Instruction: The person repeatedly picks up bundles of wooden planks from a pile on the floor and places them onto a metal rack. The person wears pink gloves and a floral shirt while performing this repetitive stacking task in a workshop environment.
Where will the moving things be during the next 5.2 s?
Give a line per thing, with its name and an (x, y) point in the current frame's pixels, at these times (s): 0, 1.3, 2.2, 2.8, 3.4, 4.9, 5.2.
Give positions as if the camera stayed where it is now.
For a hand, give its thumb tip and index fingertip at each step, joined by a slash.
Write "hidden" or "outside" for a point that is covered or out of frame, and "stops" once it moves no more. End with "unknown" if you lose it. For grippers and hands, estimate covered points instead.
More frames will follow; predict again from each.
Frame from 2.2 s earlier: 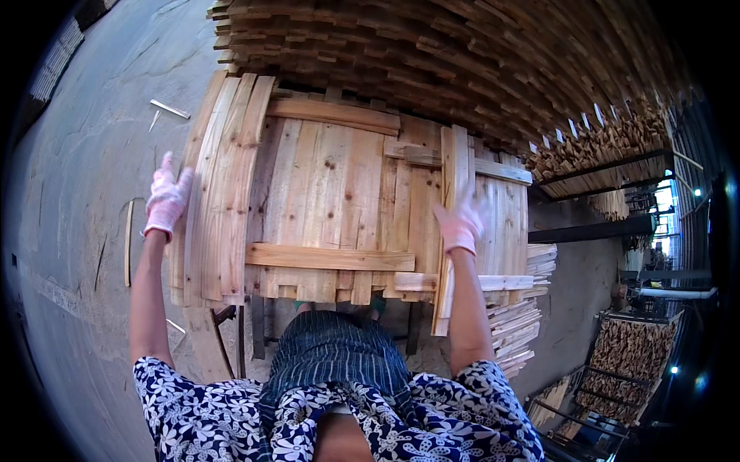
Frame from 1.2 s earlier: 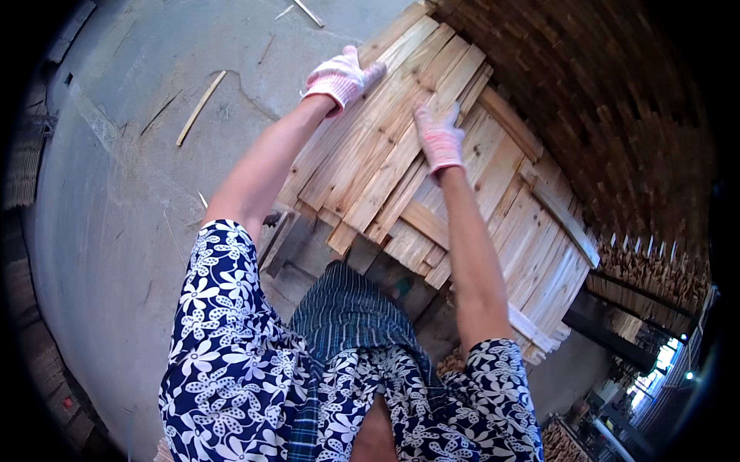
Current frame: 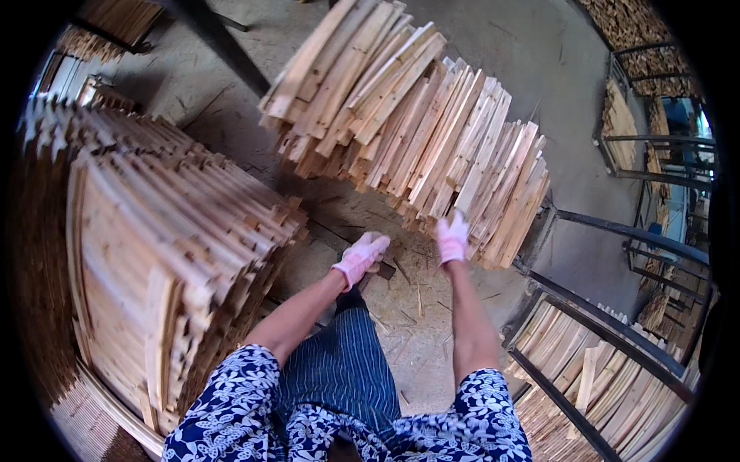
bundle of wooden planks: (460, 144) (433, 179) (385, 236) (117, 313) (129, 300) (116, 356) (116, 356)
left hand: (387, 240)/(384, 240) (401, 223)/(393, 218) (372, 327)/(353, 258) (133, 363)/(135, 323) (131, 386)/(126, 373) (135, 389)/(130, 383) (133, 405)/(130, 397)
right hand: (442, 218)/(457, 209) (429, 228)/(417, 227) (426, 266)/(411, 252) (108, 304)/(109, 250) (108, 302)/(103, 253) (136, 386)/(115, 367) (134, 390)/(115, 376)

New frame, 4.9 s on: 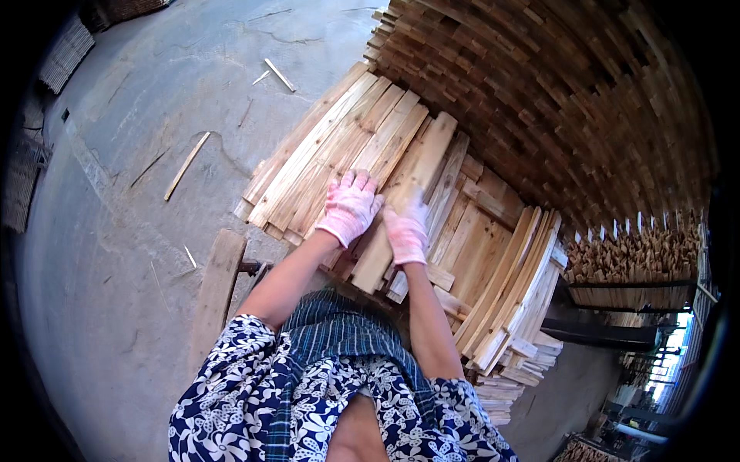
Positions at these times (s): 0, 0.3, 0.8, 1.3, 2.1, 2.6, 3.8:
bundle of wooden planks: (511, 289) (511, 289) (511, 289) (513, 289) (520, 299) (517, 296) (523, 299)
left hand: (379, 199)/(372, 182) (362, 188)/(362, 178) (273, 140)/(270, 134) (465, 258)/(458, 232) (431, 219)/(427, 185) (464, 235)/(465, 214) (430, 213)/(429, 182)
right hand: (389, 208)/(418, 187) (386, 204)/(408, 181) (372, 196)/(397, 185) (524, 278)/(542, 279) (526, 290)/(544, 281) (509, 283)/(530, 269) (510, 280)/(531, 269)

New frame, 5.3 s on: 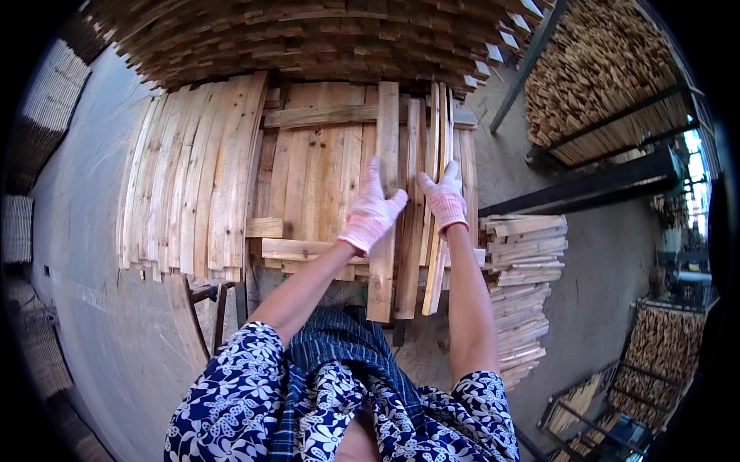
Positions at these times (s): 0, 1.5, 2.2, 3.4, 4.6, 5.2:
pair of thin wooden slats: (439, 196) (327, 181) (372, 188) (203, 226) (164, 235) (212, 246)
single pale wooden plank: hidden hidden hidden hidden (547, 199) (473, 161)
left hand: (402, 195)/(372, 157) (186, 193)/(178, 179) (274, 160)/(263, 133) (205, 225)/(193, 198) (181, 225)/(156, 221) (205, 215)/(200, 220)
right hand: (421, 176)/(457, 163) (309, 164)/(327, 135) (355, 174)/(371, 148) (488, 262)/(498, 248) (526, 226)/(531, 219) (458, 287)/(483, 247)

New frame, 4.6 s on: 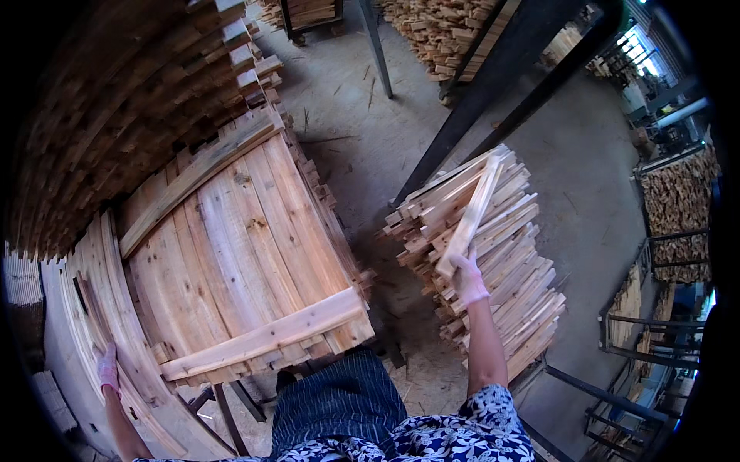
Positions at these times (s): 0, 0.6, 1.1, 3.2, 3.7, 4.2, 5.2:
pair of thin wooden slats: (102, 352) (126, 363) (154, 405) (156, 395) (125, 356) (125, 357) (92, 349)
single pale wooden plank: (474, 214) (136, 354) (131, 343) (68, 231) stops
left hand: (108, 343)/(94, 340) (111, 340)/(115, 339) (137, 399)/(146, 391) (153, 381)/(163, 376) (127, 358)/(142, 353) (133, 358)/(122, 338) (295, 422)/(309, 400)
right hand: (454, 256)/(466, 239) (293, 413)/(318, 362) (201, 312)/(195, 289) (126, 297)/(112, 294) (152, 334)/(139, 317) (169, 338)/(143, 334) (311, 382)/(318, 365)

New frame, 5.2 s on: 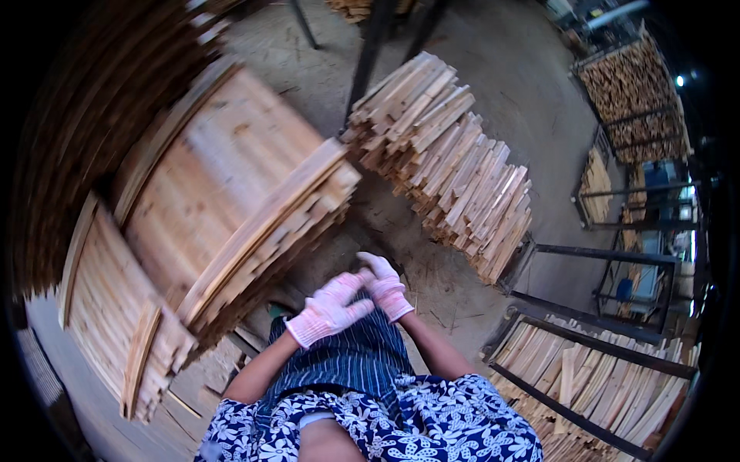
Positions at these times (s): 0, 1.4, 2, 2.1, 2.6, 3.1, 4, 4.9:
bundle of pale wooden planks: (419, 113) (449, 81) (444, 103) (440, 117) (439, 150) (440, 187) (89, 347) (109, 339)
left hand: (366, 306)/(369, 277) (404, 116)/(388, 130) (428, 151)/(401, 144) (420, 181)/(394, 171) (420, 192)/(401, 199) (446, 222)/(421, 209) (104, 318)/(98, 304) (128, 311)/(118, 298)
right hand: (361, 273)/(360, 254) (408, 122)/(437, 125) (430, 152)/(445, 146) (432, 175)/(444, 168) (443, 200)/(436, 203) (454, 225)/(442, 225) (123, 294)/(127, 247) (212, 212)/(196, 159)

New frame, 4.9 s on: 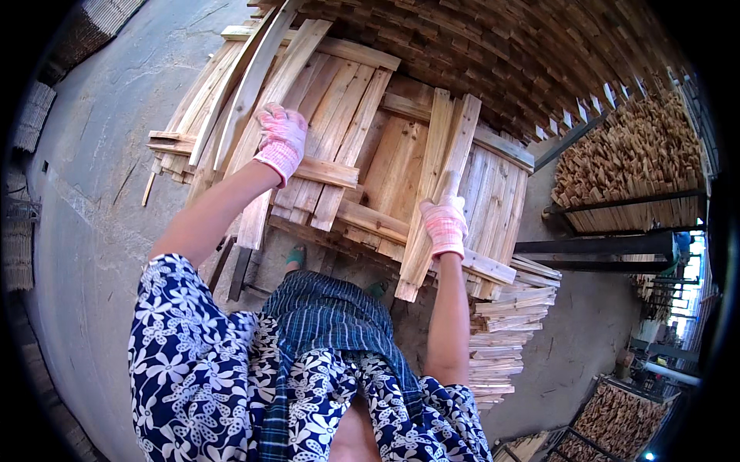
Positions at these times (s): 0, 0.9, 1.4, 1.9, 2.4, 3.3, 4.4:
bundle of pale wooden planks: (254, 115) (251, 105) (251, 105) (251, 105) (257, 116) (292, 102) (403, 187)
flat wooden plank: (430, 185) (423, 187) (386, 160) (380, 164) stops
left hand: (286, 131)/(293, 114) (427, 201)/(421, 163) (398, 153)/(402, 136) (363, 121)/(358, 96) (259, 86)/(246, 84) (288, 131)/(287, 82) (309, 121)/(299, 98)
right hand: (429, 205)/(462, 176) (466, 199)/(470, 186) (421, 177)/(428, 160) (432, 180)/(458, 161) (351, 125)/(381, 98) (432, 187)/(470, 172) (421, 185)/(444, 160)

